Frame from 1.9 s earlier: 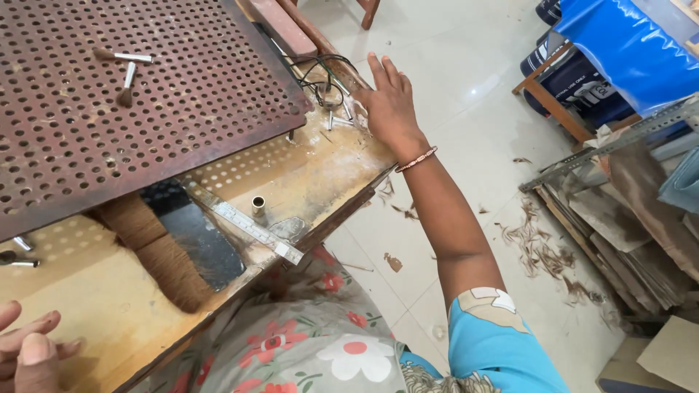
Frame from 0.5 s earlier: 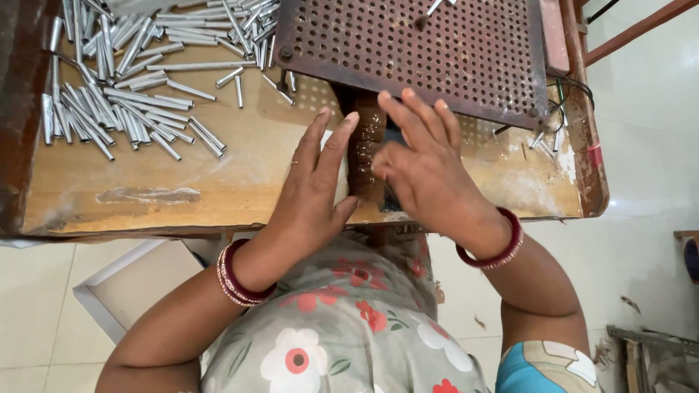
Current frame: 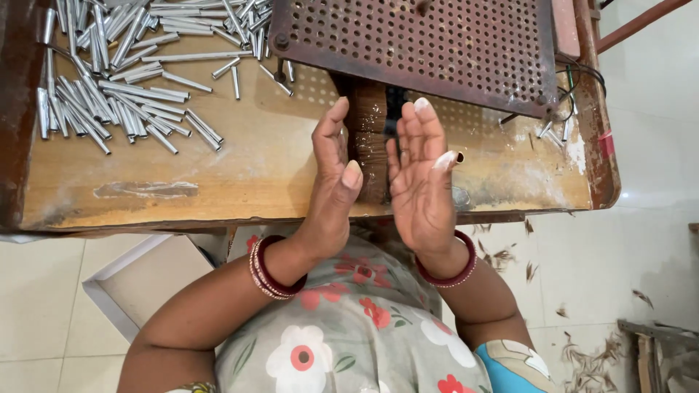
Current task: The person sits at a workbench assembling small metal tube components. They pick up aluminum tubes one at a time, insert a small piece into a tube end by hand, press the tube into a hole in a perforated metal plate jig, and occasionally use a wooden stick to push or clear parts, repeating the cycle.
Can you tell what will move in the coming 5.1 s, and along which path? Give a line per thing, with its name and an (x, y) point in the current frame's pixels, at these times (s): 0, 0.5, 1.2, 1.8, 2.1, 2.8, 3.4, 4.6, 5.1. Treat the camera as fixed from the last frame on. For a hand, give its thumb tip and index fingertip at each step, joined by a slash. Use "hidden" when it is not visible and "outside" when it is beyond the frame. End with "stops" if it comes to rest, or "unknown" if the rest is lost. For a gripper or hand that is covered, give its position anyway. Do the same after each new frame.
small tuft of brown bristles: hidden hidden hidden hidden (402, 202) (489, 158) hidden hidden hidden
left hand: (352, 167)/(337, 105) (331, 176)/(340, 107) (338, 192)/(334, 149) (359, 196)/(355, 188) (377, 200)/(366, 183) (431, 158)/(421, 123) (449, 166)/(486, 111) (326, 140)/(324, 142) (326, 144)/(325, 143)
right hand: (457, 156)/(425, 104) (434, 183)/(413, 163) (369, 186)/(372, 185) (386, 185)/(393, 182) (412, 208)/(425, 202) (505, 163)/(501, 163) (470, 159)/(475, 157) (441, 167)/(461, 159) (442, 170)/(461, 161)

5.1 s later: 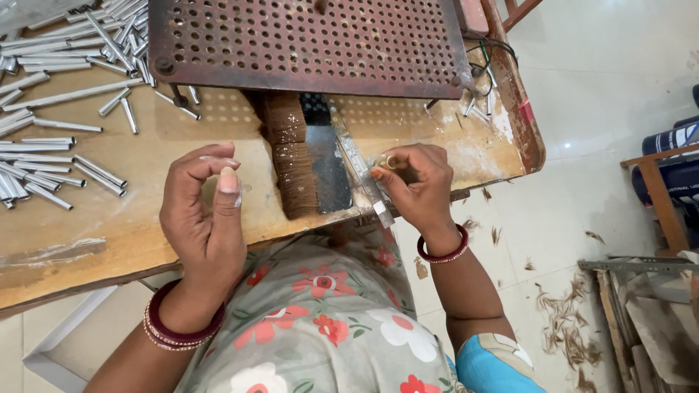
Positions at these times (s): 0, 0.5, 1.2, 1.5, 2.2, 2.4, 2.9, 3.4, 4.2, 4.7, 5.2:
small tuft of brown bristles: hidden hidden (393, 199) (395, 207) (373, 215) (360, 215) (394, 196) (364, 202) (369, 214) (372, 222) (363, 225)
short aluminum tube ferrule: hidden hidden hidden hidden hidden hidden hidden (319, 210) (350, 225) stops
left hand: (229, 175)/(230, 173) (253, 181)/(250, 175) (377, 198)/(375, 192) (377, 205)/(372, 213) (354, 209)/(351, 212) (347, 213)/(347, 219) (139, 110)/(124, 95) (300, 214)/(305, 190) (333, 229)/(337, 213) (333, 225)/(331, 214) (340, 235)/(335, 219)
right hand: (370, 172)/(387, 160) (380, 163)/(391, 150) (416, 196)/(409, 191) (407, 217)/(394, 197) (367, 238)/(367, 191) (353, 224)/(361, 205) (404, 198)/(408, 186) (377, 202)/(373, 191) (365, 225)/(375, 215) (362, 275)/(376, 199) (372, 296)/(371, 198)

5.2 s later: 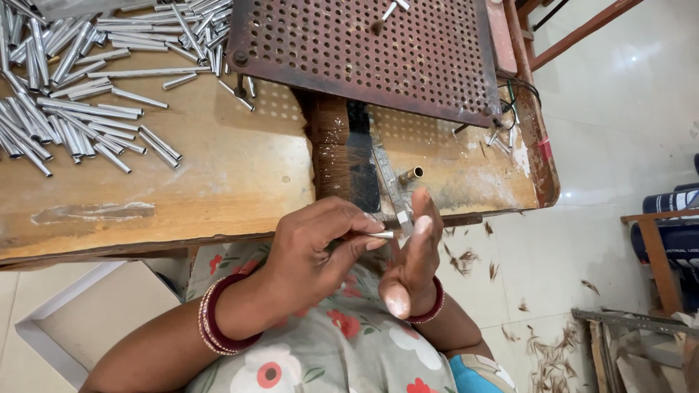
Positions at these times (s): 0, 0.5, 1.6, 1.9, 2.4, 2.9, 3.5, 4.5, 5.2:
small tuft of brown bristles: (398, 235) hidden hidden hidden hidden hidden hidden (344, 194) hidden
short aluminum tube ferrule: (380, 235) (357, 221) (281, 149) (278, 150) (274, 148) (275, 149) (281, 153) (327, 174) (331, 181)
thin wooden stick with metal tip: hidden hidden hidden (506, 101) (505, 104) (533, 116) (462, 160) (384, 214) (381, 211)
left hand: (373, 241)/(372, 225) (353, 224)/(356, 211) (289, 155)/(285, 151) (288, 155)/(284, 154) (283, 154)/(279, 158) (285, 154)/(280, 157) (288, 159)/(284, 160) (323, 177)/(328, 170) (337, 187)/(336, 188)
right hand: (399, 303)/(408, 210) (388, 231)/(392, 215) (497, 98)/(507, 97) (509, 92)/(513, 96) (502, 129)/(509, 132) (555, 138)/(568, 140) (502, 184)/(506, 183) (386, 217)/(396, 210) (385, 212)/(394, 203)

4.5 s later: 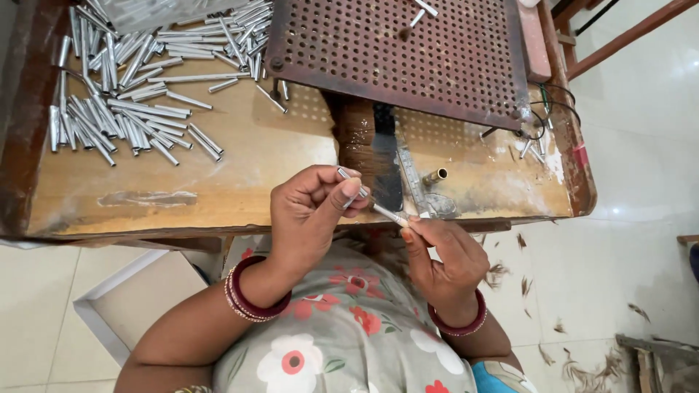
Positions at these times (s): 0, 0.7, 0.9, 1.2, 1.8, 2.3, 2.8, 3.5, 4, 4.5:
small tuft of brown bristles: (367, 202) hidden hidden hidden hidden (398, 224) (392, 221) hidden hidden (385, 223)
short aluminum tube ferrule: (352, 182) (355, 189) (362, 192) (391, 226) (389, 239) (407, 237) (398, 232) (390, 242) (383, 241) (389, 234)
thin wooden stick with metal tip: (404, 223) (402, 221) (458, 185) (455, 180) stops
left hand: (347, 185)/(353, 179) (361, 196)/(359, 196) (366, 199)/(368, 194) (393, 233)/(396, 221) (379, 221)/(377, 221) (347, 194)/(358, 194) (395, 245)/(391, 240) (380, 226)/(382, 225) (376, 222)/(374, 227) (390, 243)/(389, 234)
right hand: (407, 226)/(417, 220) (406, 222)/(415, 213) (449, 195)/(456, 188) (400, 247)/(404, 226) (392, 255)/(399, 238) (411, 255)/(408, 241) (393, 264)/(397, 234) (388, 251)/(396, 241) (385, 253)/(390, 245) (383, 250)/(389, 238)

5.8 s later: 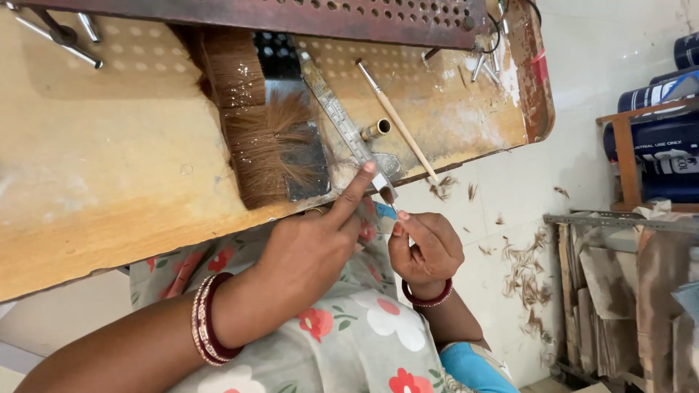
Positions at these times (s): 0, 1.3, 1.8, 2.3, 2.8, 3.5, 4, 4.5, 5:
perforated reddish metal plate: (295, 11) outside outside outside outside outside outside outside outside
small tuft of brown bristles: (387, 195) outside stops
short aluminum tube ferrule: (398, 212) outside stops
thin wooden stick with metal tip: (398, 121) (398, 121) (398, 121) (398, 121) (398, 121) (398, 121) (398, 121) (398, 121) (384, 94)
black smartphone: hidden hidden (462, 6) (462, 6) outside outside outside stops
left hand: (348, 243)/(348, 221) outside outside outside outside outside outside (251, 93)/(229, 32) (184, 302)/(174, 298)
right hand: (405, 220)/(403, 212) (478, 33)/(489, 2) (471, 10)/outside outside (399, 4)/outside outside (484, 2)/outside (531, 24)/outside (405, 128)/(414, 123)

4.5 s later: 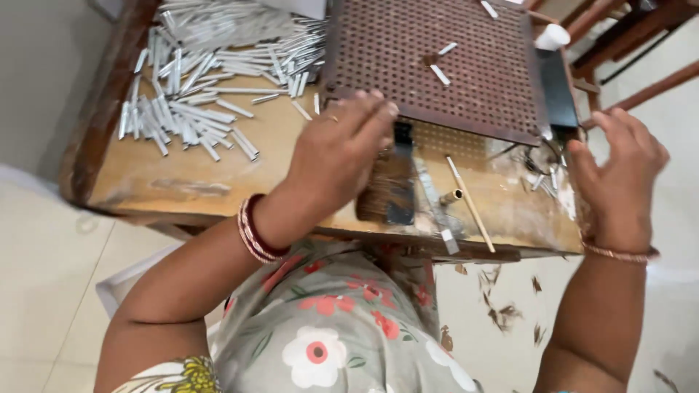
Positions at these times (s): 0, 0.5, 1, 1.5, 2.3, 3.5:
thin wooden stick with metal tip: (471, 203) (452, 180) (471, 154) (466, 150) (492, 163) (492, 163)
left hand: (383, 145)/(387, 112) (260, 298)/(255, 292) (174, 348)/(170, 341) (231, 263)/(228, 258) (388, 224)/(391, 172) (381, 218)/(385, 169)
right hand: (572, 153)/(594, 131) (467, 205)/(474, 204) (490, 187)/(492, 181) (465, 188)/(471, 183) (407, 194)/(412, 191) (401, 276)/(394, 267)

